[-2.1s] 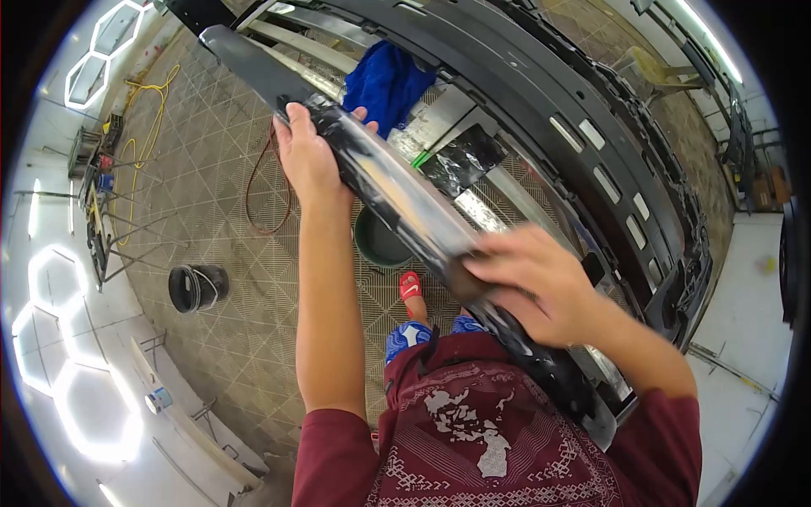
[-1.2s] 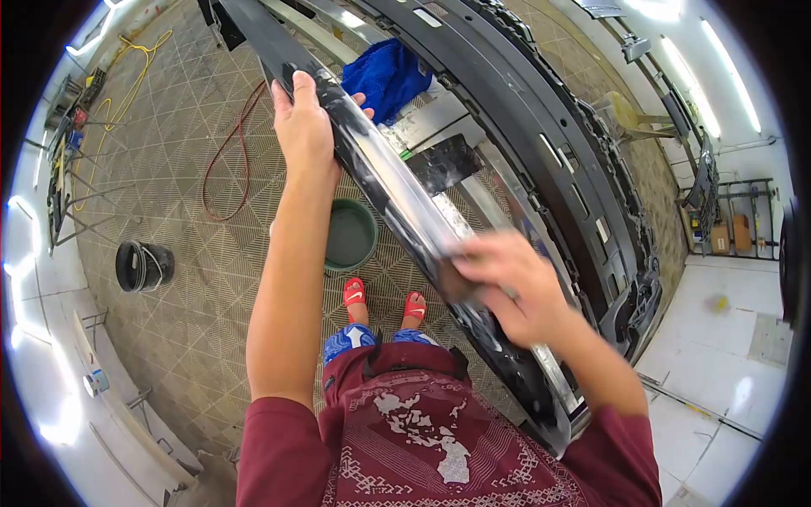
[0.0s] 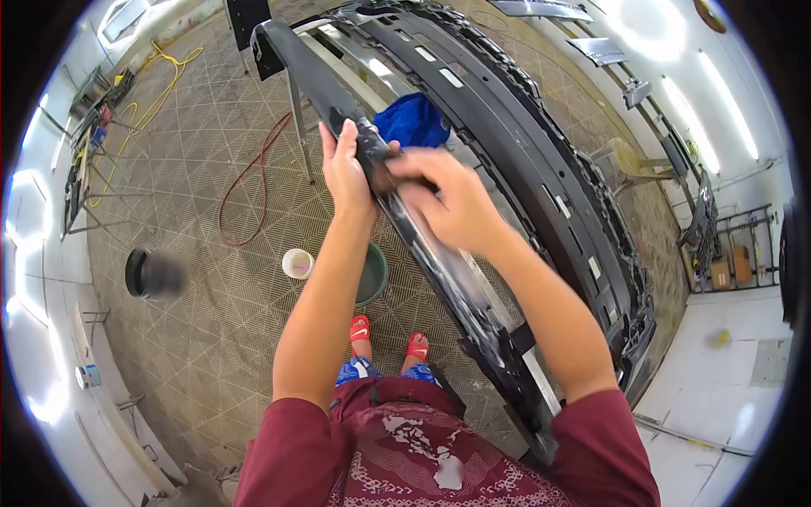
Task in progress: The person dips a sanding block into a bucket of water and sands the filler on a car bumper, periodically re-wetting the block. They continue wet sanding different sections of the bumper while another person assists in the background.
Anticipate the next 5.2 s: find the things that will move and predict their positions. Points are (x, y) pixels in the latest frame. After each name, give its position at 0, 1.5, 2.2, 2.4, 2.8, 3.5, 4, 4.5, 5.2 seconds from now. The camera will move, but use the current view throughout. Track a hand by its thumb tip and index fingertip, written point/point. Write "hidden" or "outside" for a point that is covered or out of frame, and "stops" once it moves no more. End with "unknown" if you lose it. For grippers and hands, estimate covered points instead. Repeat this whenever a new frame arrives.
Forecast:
dark sandpaper-wrapped sanding block: (397, 177) (457, 261) (559, 328) (560, 326) (555, 325) (443, 213) (420, 172) (437, 204) (415, 170)
left hand: (349, 121)/(347, 111) (352, 121)/(347, 117) (425, 182)/(414, 160) (472, 278)/(470, 246) (423, 179)/(413, 170) (394, 148)/(395, 144) (383, 151)/(391, 139) (380, 154)/(385, 139) (374, 154)/(385, 141)
right hand: (409, 189)/(400, 166) (466, 276)/(457, 252) (549, 351)/(571, 327) (549, 349)/(569, 326) (547, 348)/(563, 323) (447, 223)/(437, 202) (425, 185)/(416, 173) (442, 221)/(433, 198) (423, 184)/(414, 169)

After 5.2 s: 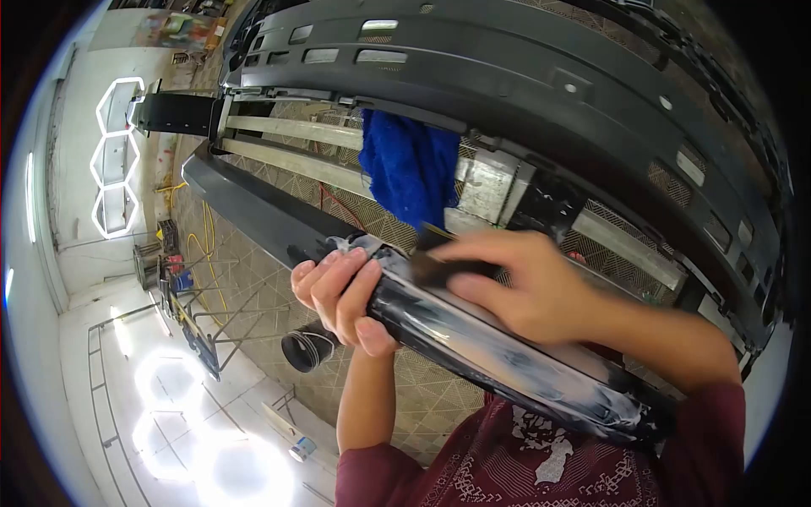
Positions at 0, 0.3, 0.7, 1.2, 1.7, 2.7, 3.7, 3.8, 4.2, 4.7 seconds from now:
dark sandpaper-wrapped sanding block: (444, 264) (457, 266) (428, 243) (433, 242) (450, 245) (440, 248) (519, 326) (612, 379) (519, 326) (520, 343)
right hand: (466, 281)/(442, 260) (472, 283)/(453, 262) (438, 260)/(421, 238) (440, 259)/(432, 236) (457, 264)/(445, 239) (465, 269)/(443, 244) (539, 341)/(516, 324) (617, 384)/(599, 367) (534, 346)/(512, 326) (538, 359)/(524, 346)

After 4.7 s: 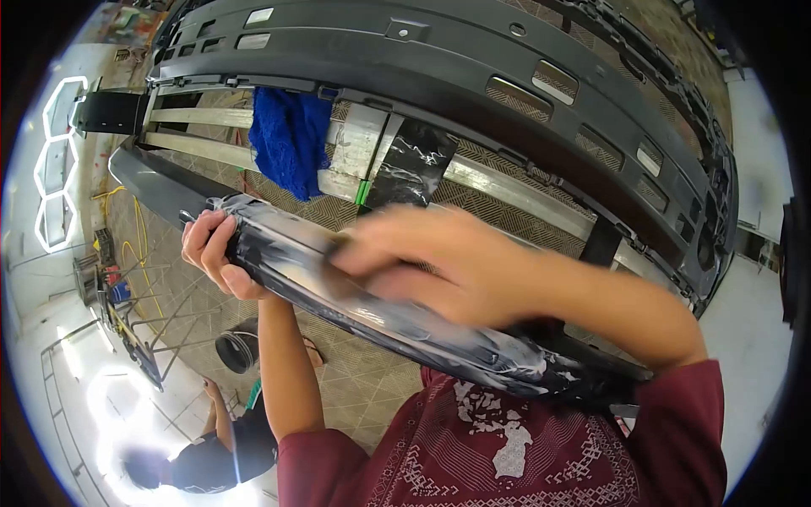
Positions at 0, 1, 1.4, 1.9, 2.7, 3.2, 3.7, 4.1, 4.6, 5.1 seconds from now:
dark sandpaper-wrapped sanding block: (357, 269) (518, 314) (472, 252) (476, 225) (267, 208) (322, 216) (285, 210) (315, 232) (374, 248) (494, 297)
left hand: (238, 267)/(236, 217) (242, 262)/(235, 229) (248, 252)/(239, 222) (245, 250)/(238, 220) (215, 274)/(210, 224) (225, 265)/(228, 216) (228, 269)/(231, 219) stops
right hand: (383, 288)/(360, 270) (539, 331)/(509, 312) (463, 274)/(444, 227) (473, 248)/(459, 196) (279, 228)/(260, 190) (322, 225)/(300, 199) (299, 215)/(275, 184) (336, 246)/(307, 213) (399, 261)/(368, 225) (502, 311)/(467, 269)

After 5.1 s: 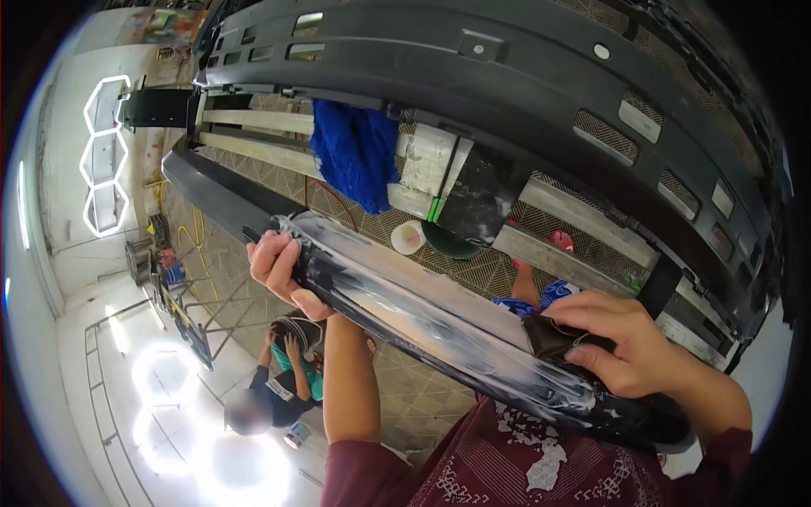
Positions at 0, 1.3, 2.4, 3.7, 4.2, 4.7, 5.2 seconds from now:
dark sandpaper-wrapped sanding block: (560, 338) (558, 351) (404, 272) (704, 379) (727, 387) (719, 383) (709, 399)
left hand: (294, 295)/(293, 240) (298, 297)/(295, 242) (300, 294)/(293, 241) (296, 288)/(294, 227) (388, 278)/(376, 250) (628, 385)/(575, 364) (503, 322)/(473, 289)
right hand: (565, 351)/(538, 310) (570, 364)/(546, 333) (423, 290)/(387, 253) (715, 383)/(702, 350) (735, 396)/(728, 357) (722, 399)/(717, 365) (708, 422)/(714, 380)

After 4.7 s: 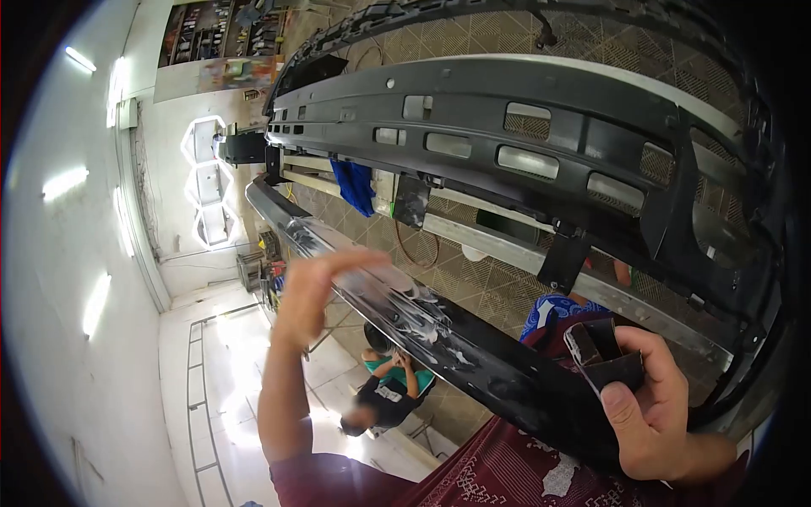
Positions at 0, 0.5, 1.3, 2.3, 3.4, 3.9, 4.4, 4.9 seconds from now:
dark sandpaper-wrapped sanding block: (604, 359) (581, 377) (582, 376) (580, 380) (585, 373) (586, 348) (418, 284) (341, 234)
left hand: (341, 269)/(381, 280) (357, 257)/(364, 246) (324, 233)/(331, 228) (305, 219)/(309, 213) (304, 221)/(307, 215) (375, 281)/(400, 260) (306, 213)/(294, 201) (298, 223)/(283, 220)
right hand: (605, 385)/(608, 333) (582, 413)/(591, 351) (579, 413)/(591, 353) (579, 408)/(592, 351) (576, 412)/(593, 348) (575, 385)/(584, 344) (426, 308)/(409, 272) (344, 239)/(335, 229)

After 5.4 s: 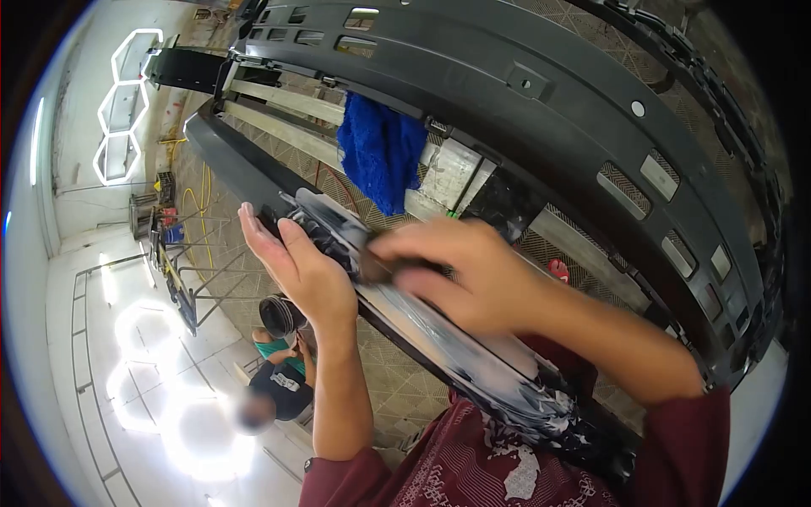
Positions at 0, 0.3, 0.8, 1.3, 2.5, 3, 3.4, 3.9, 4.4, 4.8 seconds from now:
dark sandpaper-wrapped sanding block: (395, 262) (412, 267) (365, 226) (386, 227) (496, 317) (421, 259) (539, 356) (530, 359) (562, 381) (559, 375)
right hand: (405, 279)/(385, 253) (426, 289)/(405, 256) (366, 239)/(354, 215) (388, 243)/(378, 222) (504, 335)/(484, 302) (424, 278)/(405, 245) (543, 374)/(527, 345) (537, 377)/(520, 350) (561, 388)/(548, 365) (559, 386)/(548, 362)

